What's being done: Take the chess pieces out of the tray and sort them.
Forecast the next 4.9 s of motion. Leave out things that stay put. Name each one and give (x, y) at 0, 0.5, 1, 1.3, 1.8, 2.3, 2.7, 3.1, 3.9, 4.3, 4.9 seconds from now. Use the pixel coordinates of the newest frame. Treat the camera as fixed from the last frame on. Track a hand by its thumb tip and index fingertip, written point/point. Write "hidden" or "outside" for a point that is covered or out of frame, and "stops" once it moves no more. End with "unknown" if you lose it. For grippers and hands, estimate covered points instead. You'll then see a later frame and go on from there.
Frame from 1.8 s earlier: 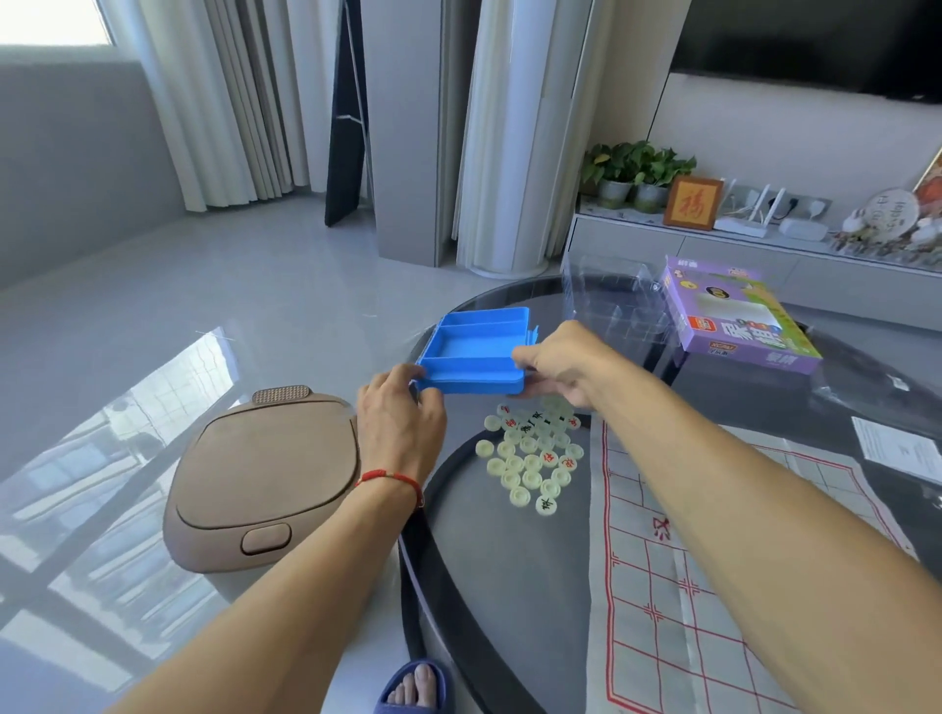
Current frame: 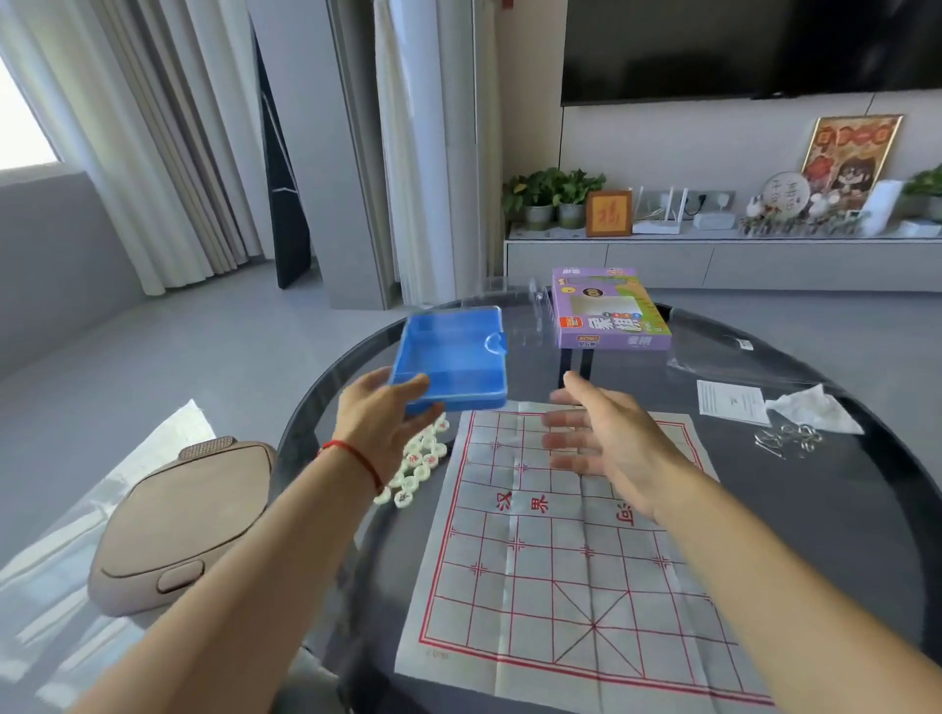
blue plastic box with clear lid: (452, 358) (405, 342) stops
round chess piece with black character: (403, 498) (403, 498) (403, 498) (403, 498) (403, 498) (403, 498) (395, 540) (387, 596) stops
round chess piece with red character: hidden hidden hidden hidden hidden (380, 496) (380, 496) (380, 496) (371, 521) (350, 498) hidden
left hand: (432, 384)/(417, 375) (373, 338)/(374, 349) (377, 364)/(379, 352) (412, 463)/(432, 435) (420, 534)/(438, 497) (342, 495)/(358, 475) (321, 522)/(345, 502) (337, 532)/(353, 518) (361, 519)/(358, 516) (341, 486)/(339, 490) (346, 483)/(357, 478)
right hand: (562, 377)/(545, 403) (549, 414)/(531, 418) (535, 493)/(540, 454) (539, 480)/(543, 442) (526, 544)/(548, 487) (430, 516)/(422, 491) (394, 555)/(392, 550) (381, 520)/(375, 495) (376, 495)/(379, 498) (395, 501)/(410, 493) (397, 474)/(400, 485)

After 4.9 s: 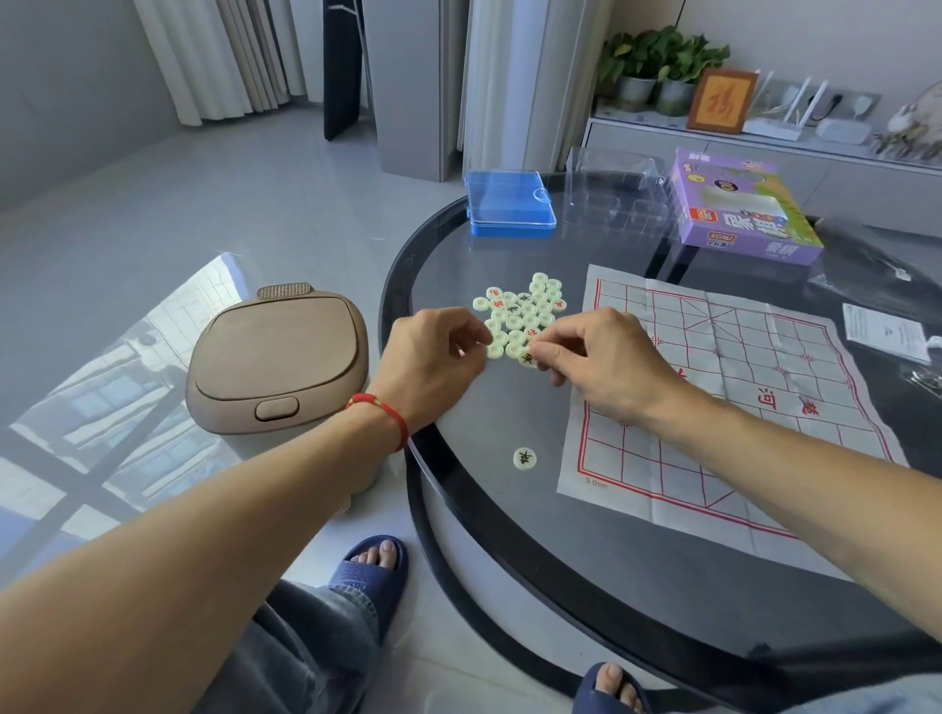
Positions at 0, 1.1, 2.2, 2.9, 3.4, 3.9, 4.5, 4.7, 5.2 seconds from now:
round chess piece with black character: (527, 356) (506, 466) stops
round chess piece with black character: hidden (525, 381) (516, 444) stops
round chess piece with red character: hidden hidden (532, 377) (448, 373) (449, 369) (450, 365) hidden hidden hidden
round chess piece with red character: hidden hidden hidden (540, 348) (490, 370) (442, 384) hidden hidden hidden
round chess piece with red character: hidden hidden hidden hidden hidden (513, 350) (514, 379) (490, 387) (468, 380)
left hand: (477, 344)/(488, 340) (502, 396)/(500, 396) (500, 391)/(500, 405) (444, 360)/(444, 360) (481, 356)/(486, 366) (430, 373)/(444, 373) (508, 370)/(497, 372) (491, 387)/(480, 382) (467, 370)/(459, 366)
right hand: (534, 343)/(532, 355) (531, 369)/(529, 379) (527, 380)/(530, 366) (543, 352)/(543, 347) (484, 375)/(494, 359) (520, 368)/(516, 343) (518, 376)/(513, 368) (511, 369)/(512, 369) (523, 380)/(535, 374)

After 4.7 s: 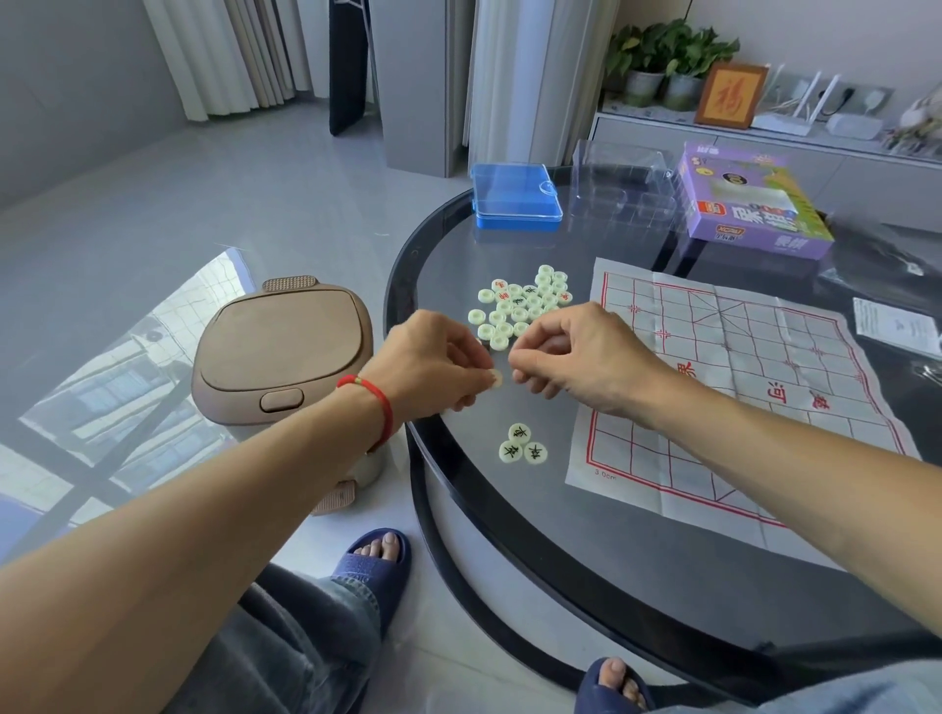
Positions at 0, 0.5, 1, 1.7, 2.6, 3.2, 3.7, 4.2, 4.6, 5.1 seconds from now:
round chess piece with red character: (495, 378) (472, 371) hidden hidden hidden hidden hidden hidden hidden hidden
round chess piece with red character: hidden (534, 369) (520, 361) (459, 368) hidden hidden hidden hidden hidden hidden
round chess piece with black character: hidden hidden hidden (518, 380) (512, 418) (507, 449) stops
round chess piece with black character: hidden hidden hidden hidden (514, 341) (500, 387) (505, 423) (506, 431) stops
round chess piece with black character: hidden hidden hidden hidden hidden hidden (486, 331) (517, 370) (473, 404) (488, 432)
left hand: (496, 378)/(485, 373) (472, 361)/(463, 357) (522, 359)/(513, 358) (454, 356)/(445, 349) (481, 415)/(491, 416) (494, 376)/(492, 377) (493, 403)/(504, 409) (485, 369)/(490, 364) (475, 396)/(476, 395) (486, 406)/(489, 411)
right hand: (516, 360)/(517, 360) (527, 371)/(540, 366) (523, 350)/(522, 346) (514, 380)/(525, 371) (514, 358)/(517, 340) (505, 372)/(501, 364) (512, 342)/(482, 316) (524, 359)/(523, 350) (522, 346)/(522, 347) (533, 326)/(523, 312)

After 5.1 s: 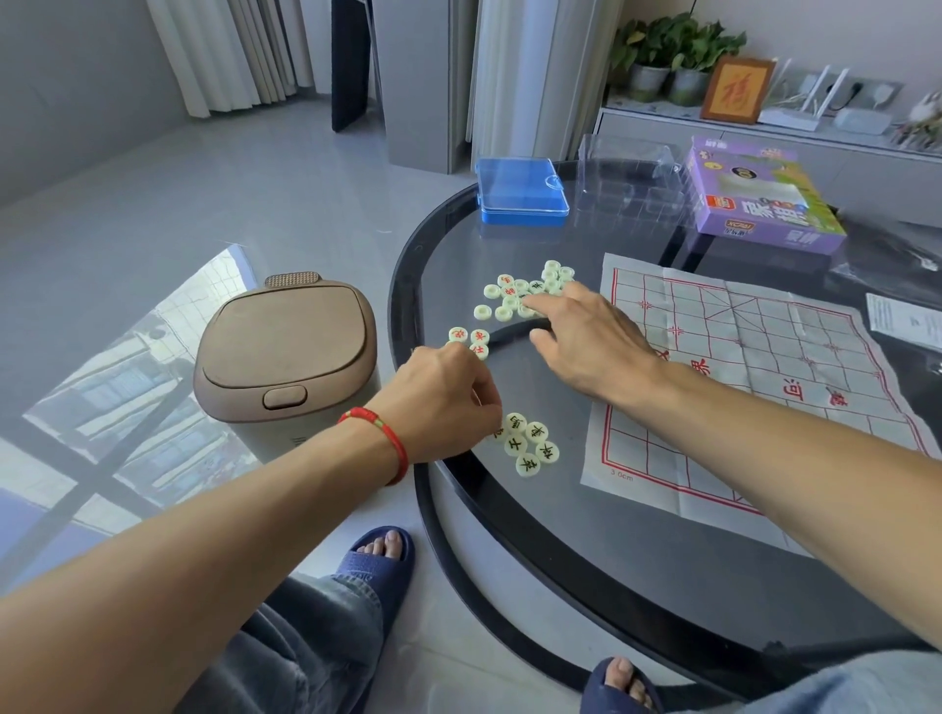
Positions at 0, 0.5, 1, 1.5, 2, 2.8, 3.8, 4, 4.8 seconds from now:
round chess piece with black character: (527, 309) (531, 361) (516, 397) (500, 437) stops
round chess piece with red character: hidden hidden hidden (540, 316) (527, 360) (458, 379) hidden hidden hidden
round chess piece with black character: hidden hidden hidden hidden hidden (571, 322) (526, 399) (529, 408) (532, 415)
round chess piece with red character: hidden hidden hidden hidden hidden hidden hidden (559, 308) (533, 372)
left hand: (493, 403)/(497, 408) (471, 371)/(482, 372) (490, 388)/(493, 390) (504, 401)/(510, 406) (502, 371)/(505, 377) (457, 363)/(449, 364) (520, 384)/(525, 377) (520, 387)/(537, 393) (531, 365)/(524, 364)
right hand: (540, 322)/(530, 308) (536, 351)/(534, 347) (540, 329)/(534, 337) (553, 327)/(542, 315) (530, 352)/(528, 341) (577, 321)/(567, 324) (571, 312)/(562, 319) (576, 322)/(568, 309) (534, 363)/(532, 354)

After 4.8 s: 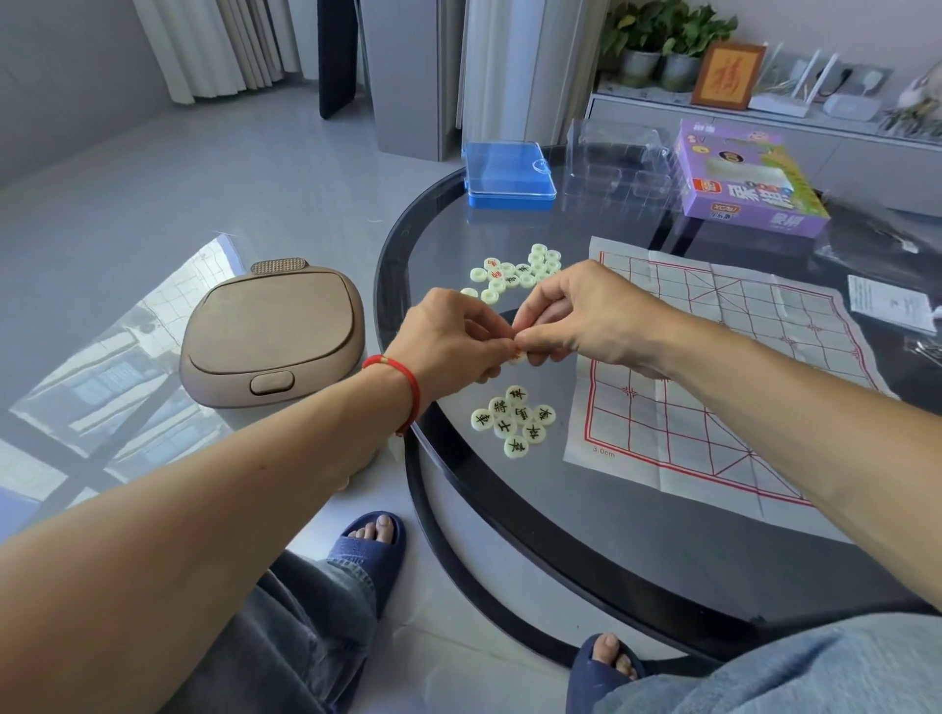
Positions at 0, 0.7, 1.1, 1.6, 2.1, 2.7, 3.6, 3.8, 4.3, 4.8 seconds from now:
round chess piece with red character: (518, 353) (470, 355) hidden hidden hidden hidden hidden hidden hidden hidden
round chess piece with red character: (490, 296) (507, 327) (534, 338) (462, 353) hidden hidden hidden hidden hidden hidden
round chess piece with black character: (469, 293) (469, 293) (469, 293) (469, 293) (468, 294) (531, 345) (542, 380) (545, 388) stops
round chess piece with black character: hidden hidden hidden hidden hidden (500, 284) (527, 326) (542, 330) (494, 366) (499, 378)
left hand: (516, 346)/(508, 344) (466, 338)/(459, 331) (497, 320)/(489, 321) (462, 338)/(463, 340) (451, 345)/(449, 347) (512, 328)/(511, 326) (536, 373)/(552, 374) (507, 331)/(520, 331) (495, 356)/(497, 355) (496, 367)/(504, 377)
right hand: (519, 343)/(516, 334) (506, 335)/(517, 328) (539, 331)/(534, 323) (555, 322)/(544, 317) (517, 316)/(466, 281) (537, 335)/(533, 326) (523, 324)/(526, 324) (543, 324)/(541, 319) (553, 311)/(545, 308) (532, 310)/(544, 305)

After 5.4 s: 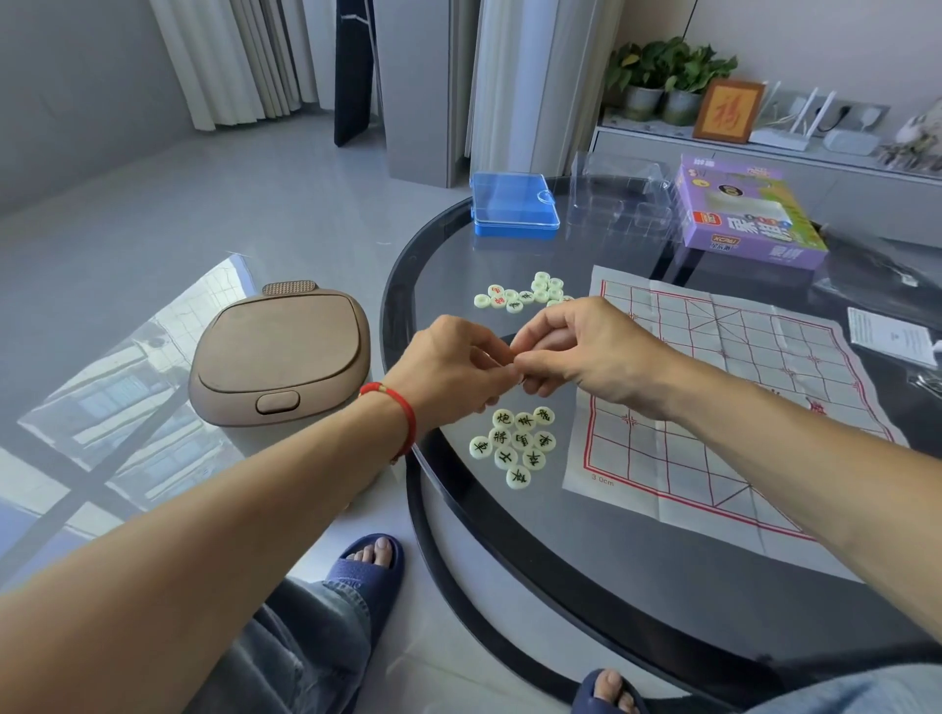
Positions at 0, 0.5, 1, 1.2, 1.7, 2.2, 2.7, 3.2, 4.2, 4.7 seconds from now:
round chess piece with black character: (520, 369) (481, 403) (485, 418) stops
round chess piece with red character: hidden (553, 306) (535, 364) (527, 361) (450, 341) (444, 363) hidden hidden hidden hidden
round chess piece with black character: (514, 306) (514, 306) (514, 306) (514, 306) (514, 306) (514, 306) (514, 306) (528, 396) (526, 414) (526, 414)
round chess piece with black character: (527, 297) (527, 297) (527, 297) (527, 297) (527, 297) (527, 297) (527, 297) (527, 297) (530, 397) (534, 401)
left hand: (520, 371)/(512, 372) (474, 394)/(484, 393) (482, 404)/(485, 404) (472, 386)/(475, 398) (456, 347)/(451, 346) (445, 368)/(434, 354) (439, 341)/(433, 332) (458, 340)/(460, 329) (447, 338)/(456, 329) (445, 333)/(455, 323)
right hand: (517, 365)/(516, 356) (581, 327)/(575, 313) (527, 365)/(536, 358) (529, 350)/(527, 346) (545, 329)/(538, 337) (453, 392)/(474, 333) (528, 319)/(521, 300) (560, 373)/(534, 392) (561, 376)/(531, 397) (589, 316)/(559, 301)

